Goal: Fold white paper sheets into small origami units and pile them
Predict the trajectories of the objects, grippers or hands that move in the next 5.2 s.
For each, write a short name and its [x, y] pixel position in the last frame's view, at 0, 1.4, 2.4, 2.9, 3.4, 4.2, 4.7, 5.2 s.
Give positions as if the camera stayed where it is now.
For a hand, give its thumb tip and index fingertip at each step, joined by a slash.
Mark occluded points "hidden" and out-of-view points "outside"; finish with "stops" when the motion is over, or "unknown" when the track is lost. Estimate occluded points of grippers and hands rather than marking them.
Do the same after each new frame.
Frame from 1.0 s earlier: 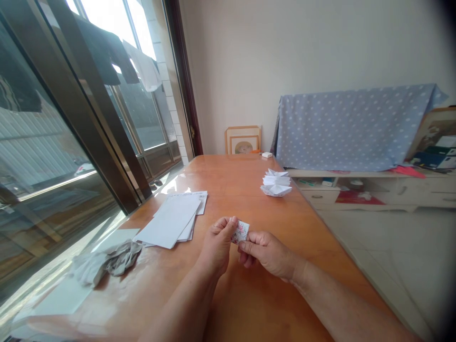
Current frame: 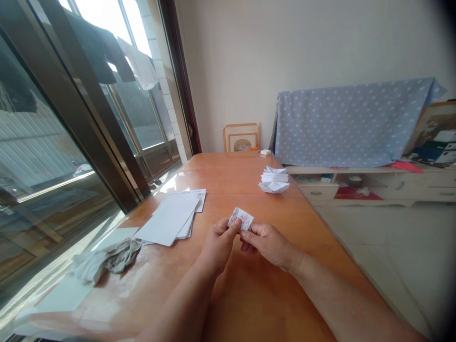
white folded paper boat: [242, 219] [251, 221] [244, 223] [244, 227] [246, 231] [247, 224] [245, 216] [244, 215]
left hand: [242, 221]/[243, 233] [257, 240]/[253, 223] [238, 218]/[243, 226] [239, 218]/[244, 228] [242, 220]/[245, 222] [236, 215]/[236, 220] [226, 212]/[223, 216] [225, 211]/[222, 216]
right hand: [242, 230]/[242, 241] [254, 217]/[252, 226] [253, 218]/[251, 229] [250, 222]/[248, 228] [250, 221]/[249, 228] [257, 213]/[254, 219] [263, 209]/[262, 212] [263, 209]/[263, 213]

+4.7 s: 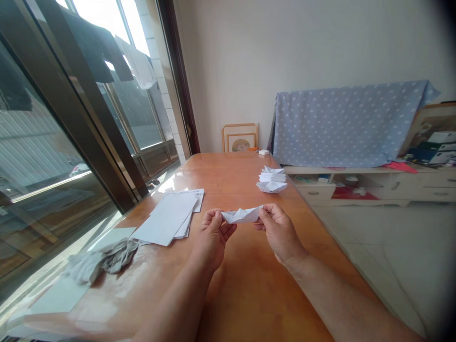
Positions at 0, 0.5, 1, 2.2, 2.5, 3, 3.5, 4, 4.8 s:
white folded paper boat: [242, 216] [242, 214] [240, 217] [246, 237] [248, 239] [247, 239] [248, 239] [247, 238] [251, 241]
left hand: [223, 211]/[221, 216] [222, 211]/[219, 215] [238, 218]/[236, 213] [233, 231]/[234, 225] [238, 238]/[244, 238] [242, 238]/[243, 240] [243, 237]/[243, 240] [243, 241]/[243, 241] [242, 241]/[243, 241]
right hand: [261, 208]/[259, 212] [261, 209]/[261, 213] [259, 209]/[258, 214] [250, 236]/[255, 235] [251, 235]/[257, 236] [248, 238]/[254, 241] [248, 239]/[255, 242] [246, 240]/[257, 243] [252, 242]/[268, 242]

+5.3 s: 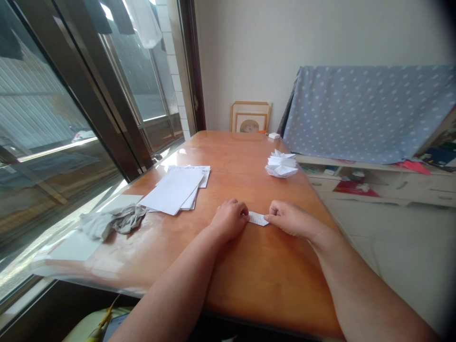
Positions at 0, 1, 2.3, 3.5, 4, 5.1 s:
white folded paper boat: [256, 219] [248, 216] [248, 216] [253, 201] [246, 203] [258, 209]
left hand: [247, 217]/[247, 217] [241, 216]/[235, 207] [243, 212]/[238, 203] [236, 196]/[231, 193] [241, 198]/[242, 202] [256, 206]/[257, 205]
right hand: [267, 218]/[274, 220] [260, 222]/[267, 223] [260, 221]/[267, 224] [263, 208]/[261, 209] [256, 203]/[258, 205] [257, 204]/[262, 211]

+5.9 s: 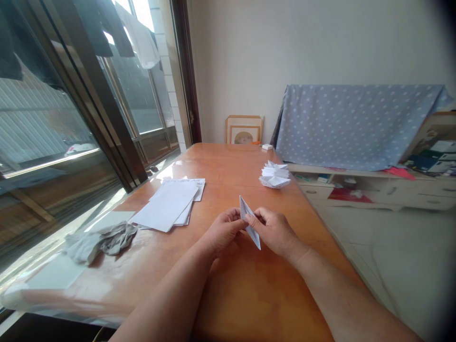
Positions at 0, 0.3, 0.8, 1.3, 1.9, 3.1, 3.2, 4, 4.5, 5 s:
white folded paper boat: [250, 222] [255, 217] [250, 216] [248, 222] [245, 223] [239, 225] [240, 225] [246, 205] [243, 204] [247, 208]
left hand: [253, 221]/[252, 218] [250, 213]/[253, 217] [250, 214]/[243, 222] [248, 213]/[242, 218] [240, 206]/[234, 220] [235, 204]/[231, 210] [233, 204]/[230, 208] [241, 208]/[243, 210] [242, 209]/[243, 210] [246, 214]/[245, 216]
right hand: [250, 217]/[253, 224] [258, 211]/[259, 222] [247, 218]/[247, 224] [242, 224]/[238, 228] [240, 229]/[235, 231] [242, 239]/[252, 248] [242, 237]/[252, 247] [249, 218]/[248, 225] [250, 216]/[247, 221] [255, 214]/[257, 225]

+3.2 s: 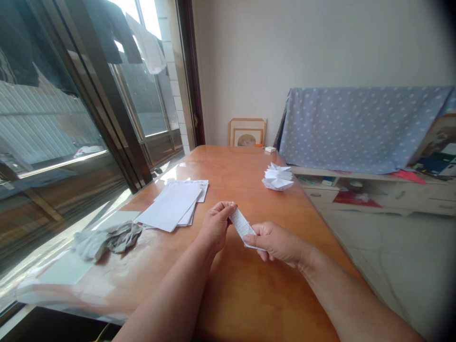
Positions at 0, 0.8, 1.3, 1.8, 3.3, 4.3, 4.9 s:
white folded paper boat: [243, 226] [248, 206] [246, 205] [250, 209] [262, 203] [256, 213] [258, 214]
left hand: [236, 205]/[233, 209] [244, 209]/[245, 211] [244, 210]/[246, 211] [248, 215]/[248, 217] [255, 202]/[254, 204] [254, 209]/[254, 213] [258, 215]/[257, 212]
right hand: [244, 238]/[254, 249] [251, 219]/[251, 226] [253, 217]/[250, 222] [258, 216]/[260, 227] [263, 206]/[256, 212] [260, 212]/[256, 222] [258, 212]/[256, 216]

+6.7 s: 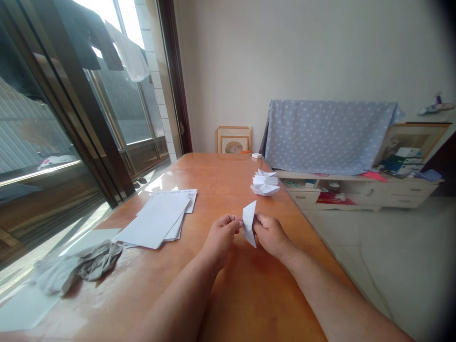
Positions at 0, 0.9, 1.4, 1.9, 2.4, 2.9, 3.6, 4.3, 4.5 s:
left hand: [244, 225]/[243, 225] [246, 229]/[240, 229] [244, 226]/[240, 227] [245, 224]/[238, 228] [240, 220]/[235, 219] [241, 223]/[237, 222] [240, 225]/[241, 223] [238, 223]/[238, 221] [236, 220]/[237, 220]
right hand: [252, 219]/[249, 227] [250, 223]/[254, 235] [250, 223]/[249, 233] [249, 219]/[248, 227] [247, 225]/[241, 225] [247, 220]/[245, 230] [248, 220]/[245, 228] stops

